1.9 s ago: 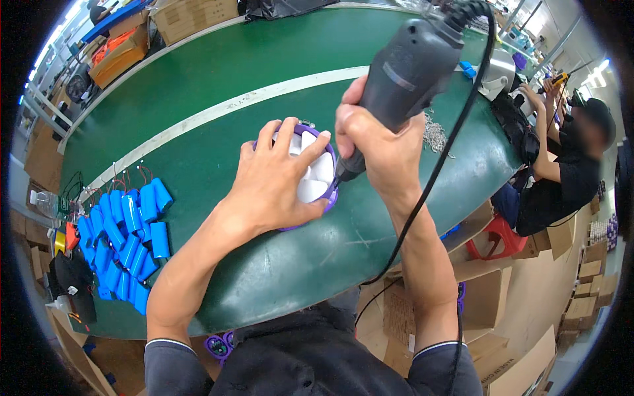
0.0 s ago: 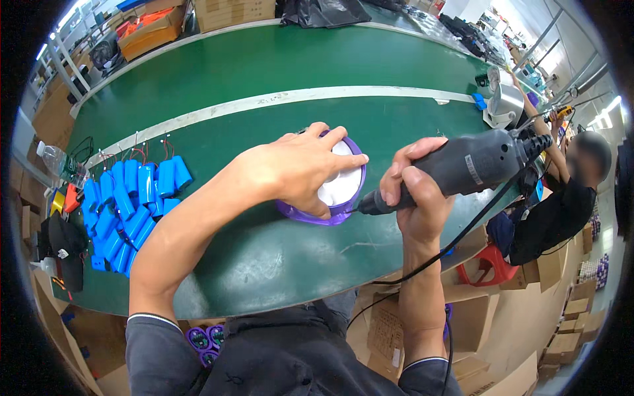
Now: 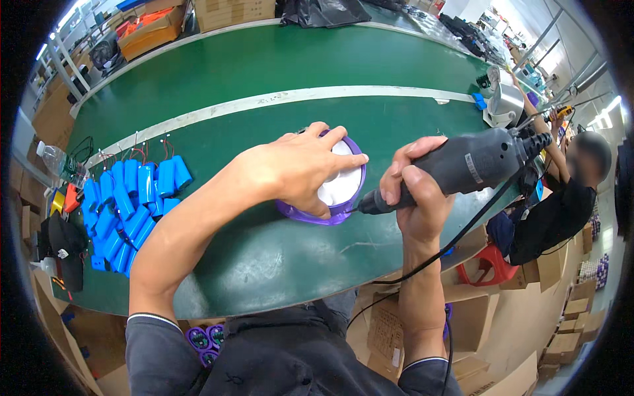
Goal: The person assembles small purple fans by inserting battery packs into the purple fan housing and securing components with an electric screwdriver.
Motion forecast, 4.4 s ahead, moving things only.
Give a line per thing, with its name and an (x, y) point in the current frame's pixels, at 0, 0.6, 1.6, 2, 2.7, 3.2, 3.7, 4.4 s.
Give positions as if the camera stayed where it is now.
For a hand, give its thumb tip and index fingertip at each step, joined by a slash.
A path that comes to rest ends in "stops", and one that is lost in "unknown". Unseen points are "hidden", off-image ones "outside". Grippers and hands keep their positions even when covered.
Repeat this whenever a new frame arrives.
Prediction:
black electric screwdriver: (458, 166) (458, 169) (448, 158) (468, 167) (458, 179) (452, 177) (448, 169) (451, 182)
left hand: (319, 213)/(363, 160) (319, 213)/(365, 159) (324, 211)/(363, 159) (331, 211)/(353, 149) (346, 204)/(369, 159) (348, 190)/(367, 162) stops
right hand: (408, 168)/(413, 147) (406, 170)/(420, 145) (388, 163)/(396, 148) (415, 163)/(426, 141) (412, 182)/(414, 155) (410, 178)/(413, 154) (396, 162)/(412, 143) (403, 173)/(421, 151)

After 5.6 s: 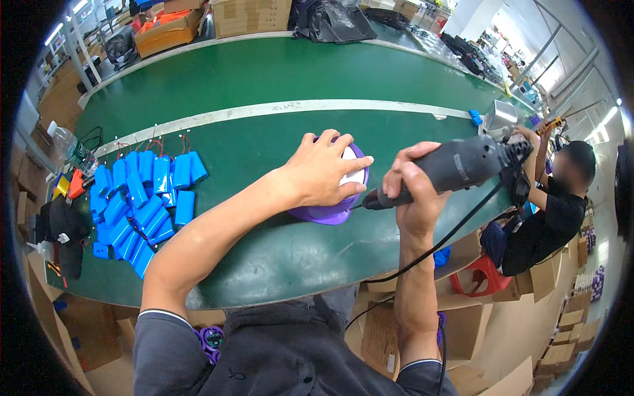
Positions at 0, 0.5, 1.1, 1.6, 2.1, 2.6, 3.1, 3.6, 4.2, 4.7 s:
black electric screwdriver: (448, 170) (469, 197) (448, 190) (433, 165) (448, 187) (494, 185) (498, 194) (498, 182) stops
left hand: (359, 190)/(367, 160) (353, 173)/(325, 133) (359, 194)/(363, 164) (353, 197)/(364, 164) (356, 193)/(362, 162) (373, 205)/(390, 176) (337, 123)/(332, 117) (275, 174)/(275, 173) (284, 203)/(280, 198) (276, 206)/(275, 200)
right hand: (404, 165)/(416, 148) (438, 197)/(443, 173) (411, 186)/(418, 164) (389, 166)/(397, 153) (404, 186)/(418, 166) (472, 174)/(480, 156) (508, 199)/(494, 160) (375, 175)/(371, 158) (363, 177)/(357, 169) (353, 168)/(348, 163)

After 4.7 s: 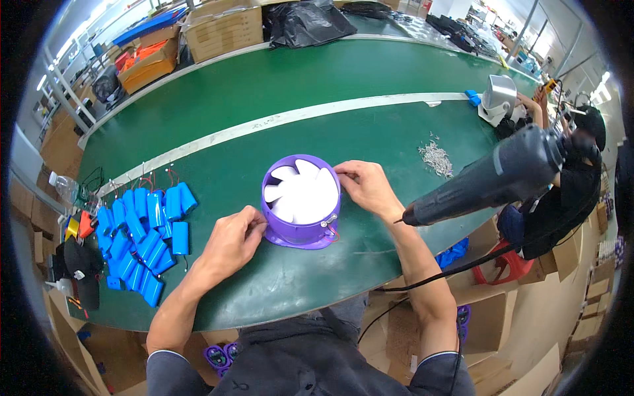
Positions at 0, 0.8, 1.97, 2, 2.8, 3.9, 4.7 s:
purple fan with white blades: (300, 202) (293, 195) (293, 195) (293, 195) (293, 195) (270, 72) (257, 85)
left hand: (262, 228)/(259, 223) (244, 173)/(245, 173) (376, 113)/(379, 109) (363, 109)/(365, 105) (260, 214)/(245, 176) (254, 71)/(248, 61) (231, 95)/(223, 61)
right hand: (339, 178)/(333, 173) (367, 152)/(364, 152) (422, 172)/(421, 164) (414, 177)/(414, 166) (334, 143)/(335, 139) (304, 62)/(298, 79) (296, 70)/(303, 67)

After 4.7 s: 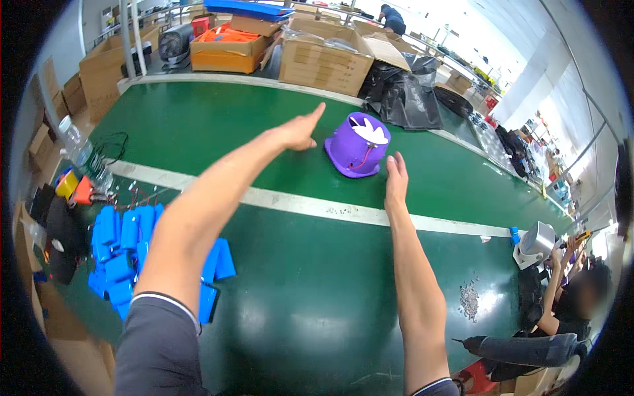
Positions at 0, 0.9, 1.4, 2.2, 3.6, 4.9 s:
purple fan housing with circuit board: hidden (189, 370) (205, 365) (182, 348) (365, 297) (373, 325)
left hand: (314, 144)/(322, 102) (195, 374)/(194, 374) (204, 362)/(200, 360) (187, 362)/(184, 354) (336, 278)/(327, 269) (375, 305)/(369, 256)
right hand: (392, 156)/(395, 152) (214, 361)/(226, 357) (246, 369)/(270, 350) (203, 360)/(208, 360) (508, 326)/(524, 320) (507, 339)/(514, 312)

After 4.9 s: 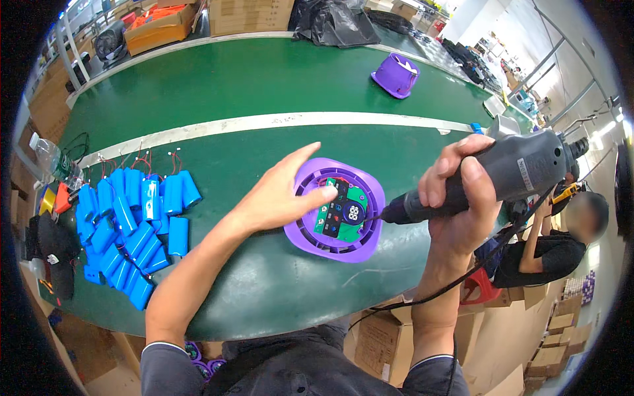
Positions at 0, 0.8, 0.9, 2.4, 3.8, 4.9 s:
black electric screwdriver: (480, 178) (456, 168) (456, 168) (465, 166) (479, 179) (476, 179)
purple fan housing with circuit board: (335, 210) (340, 211) (343, 212) (360, 231) (339, 215) (340, 215)
left hand: (328, 186)/(314, 148) (339, 203)/(326, 141) (340, 204)/(328, 142) (429, 206)/(449, 172) (350, 197)/(356, 174) (349, 197)/(356, 175)
right hand: (468, 164)/(465, 139) (405, 215)/(463, 137) (399, 208)/(452, 141) (459, 247)/(514, 219) (446, 168)/(456, 151) (443, 169)/(451, 156)

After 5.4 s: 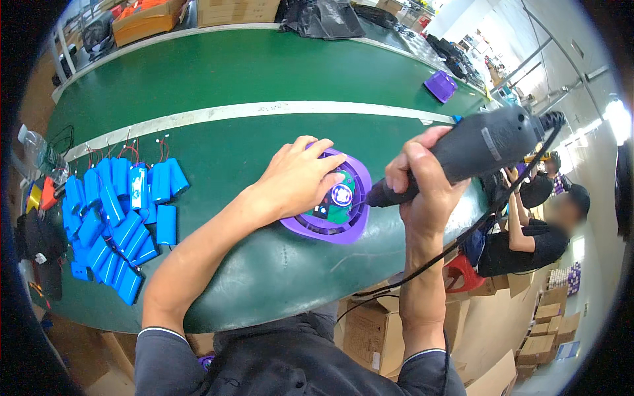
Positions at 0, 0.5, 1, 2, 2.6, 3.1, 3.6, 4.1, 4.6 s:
black electric screwdriver: (461, 153) (493, 171) (487, 165) (438, 114) (434, 127) (436, 129) (470, 150) (522, 188) (524, 226)
purple fan housing with circuit board: (326, 197) (324, 194) (323, 195) (336, 223) (335, 224) (337, 222) (336, 228) (343, 225) (343, 225)
left hand: (335, 179)/(342, 159) (349, 209)/(355, 199) (296, 126)/(292, 128) (328, 171)/(323, 173) (330, 170)/(324, 175) (330, 170)/(325, 172) (330, 185)/(330, 177) (355, 155)/(358, 154) (409, 154)/(417, 149)
right hand: (410, 145)/(421, 138) (462, 156)/(472, 142) (454, 154)/(463, 136) (402, 111)/(406, 96) (402, 120)/(408, 105) (383, 131)/(396, 118) (436, 141)/(443, 126) (504, 168)/(512, 157) (505, 213)/(512, 204)

